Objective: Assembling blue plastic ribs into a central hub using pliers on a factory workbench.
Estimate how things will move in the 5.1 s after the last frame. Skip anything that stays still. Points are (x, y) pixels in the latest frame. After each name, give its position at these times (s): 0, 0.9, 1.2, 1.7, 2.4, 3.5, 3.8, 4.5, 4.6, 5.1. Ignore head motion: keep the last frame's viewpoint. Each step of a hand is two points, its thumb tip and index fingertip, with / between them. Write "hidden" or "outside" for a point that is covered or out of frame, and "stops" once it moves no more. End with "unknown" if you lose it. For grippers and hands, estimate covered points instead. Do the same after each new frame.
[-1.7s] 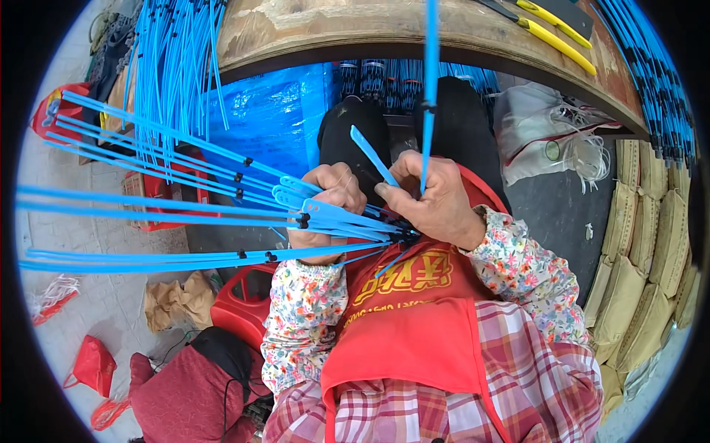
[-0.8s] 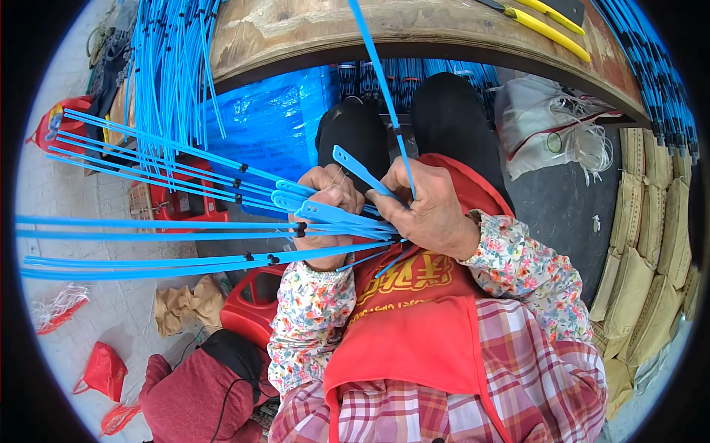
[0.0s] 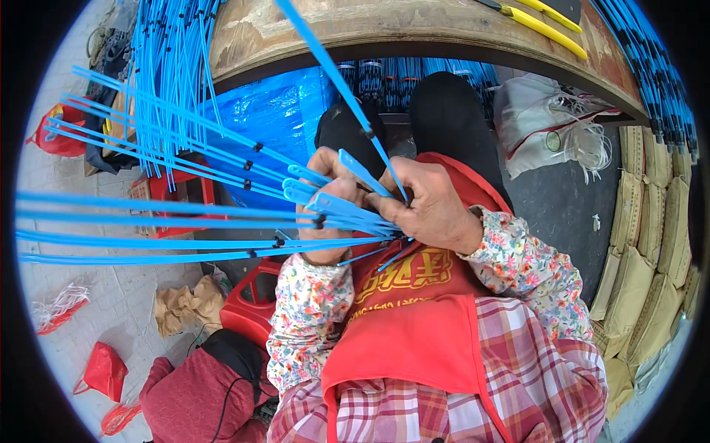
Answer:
blue umbrella rib assembly: (324, 208) (336, 219) (344, 214) (417, 165) (475, 187) (439, 189) (424, 180) (409, 180) (407, 173) (337, 149)
left hand: (338, 180)/(339, 183) (343, 218)/(363, 194) (369, 224)/(359, 188) (416, 195)/(415, 142) (436, 200)/(444, 186) (431, 199)/(415, 184) (422, 192)/(406, 185) (402, 168)/(398, 169) (398, 165)/(393, 167) (353, 163)/(353, 158)
right hand: (372, 201)/(389, 195) (375, 223)/(387, 211) (380, 224)/(387, 210) (434, 156)/(430, 158) (477, 194)/(469, 202) (435, 190)/(434, 193) (424, 200)/(422, 188) (436, 186)/(427, 174) (461, 159)/(437, 156) outside

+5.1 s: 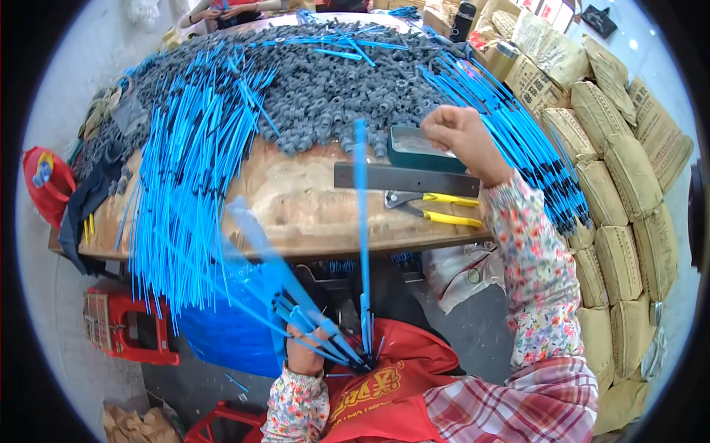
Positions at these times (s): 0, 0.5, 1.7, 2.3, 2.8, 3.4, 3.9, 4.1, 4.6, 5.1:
blue umbrella rib assembly: (311, 319) (290, 330) (284, 340) (372, 331) (378, 336) (361, 345) (292, 387) (291, 391) (300, 388) (302, 388)
gray plastic hub: hidden hidden (334, 325) (360, 332) (380, 336) (346, 355) (315, 370) (314, 374) (317, 370) (317, 368)
left hand: (325, 329)/(322, 325) (293, 327)/(307, 330) (289, 338)/(303, 345) (368, 331)/(370, 331) (366, 346)/(372, 341) (356, 343)/(355, 337) (299, 370)/(309, 355) (297, 375)/(309, 359) (308, 379)/(312, 358) (310, 382)/(311, 358)
right hand: (428, 132)/(426, 134) (408, 69)/(409, 71) (354, 325)/(345, 313) (386, 330)/(381, 324) (385, 334)/(386, 333) (369, 337)/(374, 333) (334, 386)/(336, 379) (333, 389)/(346, 378) (336, 383)/(349, 374) (335, 381)/(350, 373)

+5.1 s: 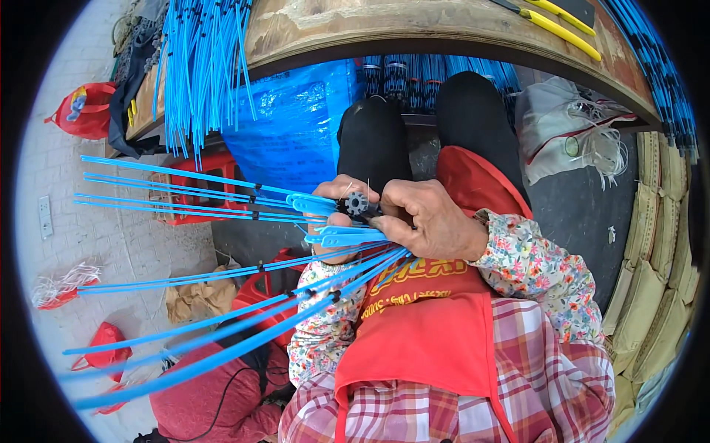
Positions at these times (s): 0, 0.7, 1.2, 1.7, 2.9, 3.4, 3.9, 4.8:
blue umbrella rib assembly: (331, 230) (332, 228) (351, 181) (398, 191) (413, 160) (426, 174) (453, 173) (497, 178)
gray plastic hub: (356, 204) (358, 205) (387, 180) (415, 186) (421, 164) (434, 182) (445, 168) (483, 166)
left hand: (342, 223)/(350, 189) (341, 217)/(352, 196) (379, 186)/(369, 141) (419, 208)/(388, 130) (435, 172)/(401, 120) (447, 199)/(399, 126) (440, 200)/(429, 180) (425, 191)/(457, 184)
right hand: (377, 226)/(400, 219) (377, 220)/(400, 215) (394, 189)/(386, 156) (422, 204)/(407, 182) (452, 196)/(447, 151) (442, 195)/(438, 164) (447, 185)/(448, 152) (479, 183)/(473, 151)

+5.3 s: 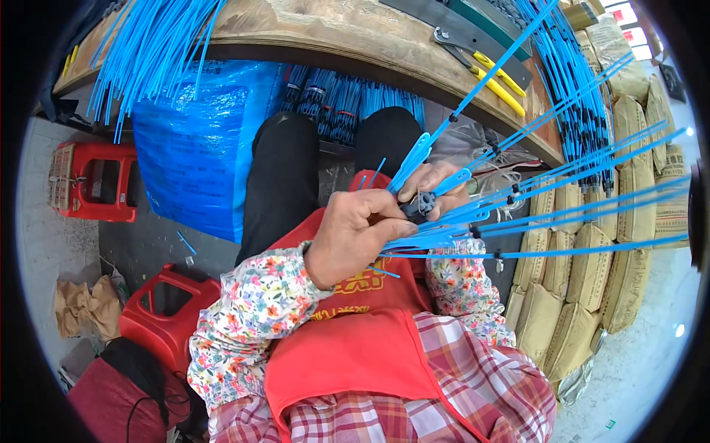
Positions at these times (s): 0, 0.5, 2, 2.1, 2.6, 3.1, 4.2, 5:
blue umbrella rib assembly: (444, 210) (434, 212) (355, 148) (353, 142) (335, 150) (316, 127) (380, 172) (267, 143)
gray plastic hub: (423, 204) (408, 204) (357, 148) (352, 150) (343, 153) (337, 147) (364, 180) hidden
left hand: (406, 229)/(400, 232) (389, 219)/(381, 225) (328, 178)/(329, 156) (328, 178)/(326, 156) (357, 190)/(342, 158) (355, 155)/(338, 132) (377, 192)/(376, 149) (296, 147)/(294, 143)
right hand: (431, 221)/(424, 188) (407, 222)/(413, 193) (348, 159)/(368, 144) (340, 163)/(361, 146) (333, 166)/(355, 142) (378, 240)/(383, 148) (382, 202)/(375, 178) (406, 146)/(414, 133)

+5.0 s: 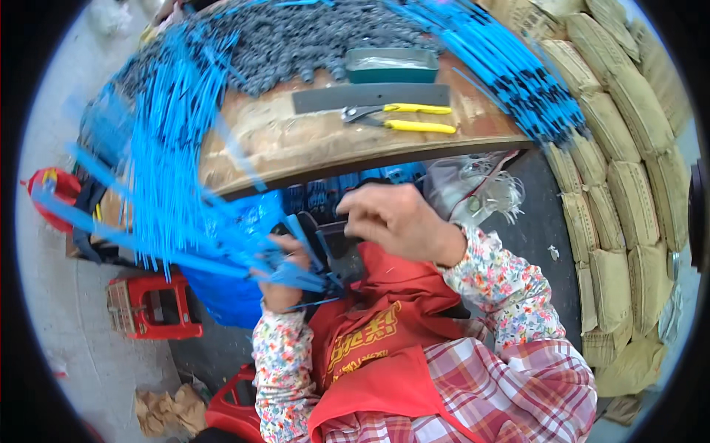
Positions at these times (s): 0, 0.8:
blue umbrella rib assembly: (272, 255) (253, 269)
yellow-handled pliers: (397, 116) (399, 148)
left hand: (293, 250)/(292, 247) (278, 283)/(296, 253)
right hand: (355, 223)/(355, 211) (411, 185)/(421, 177)

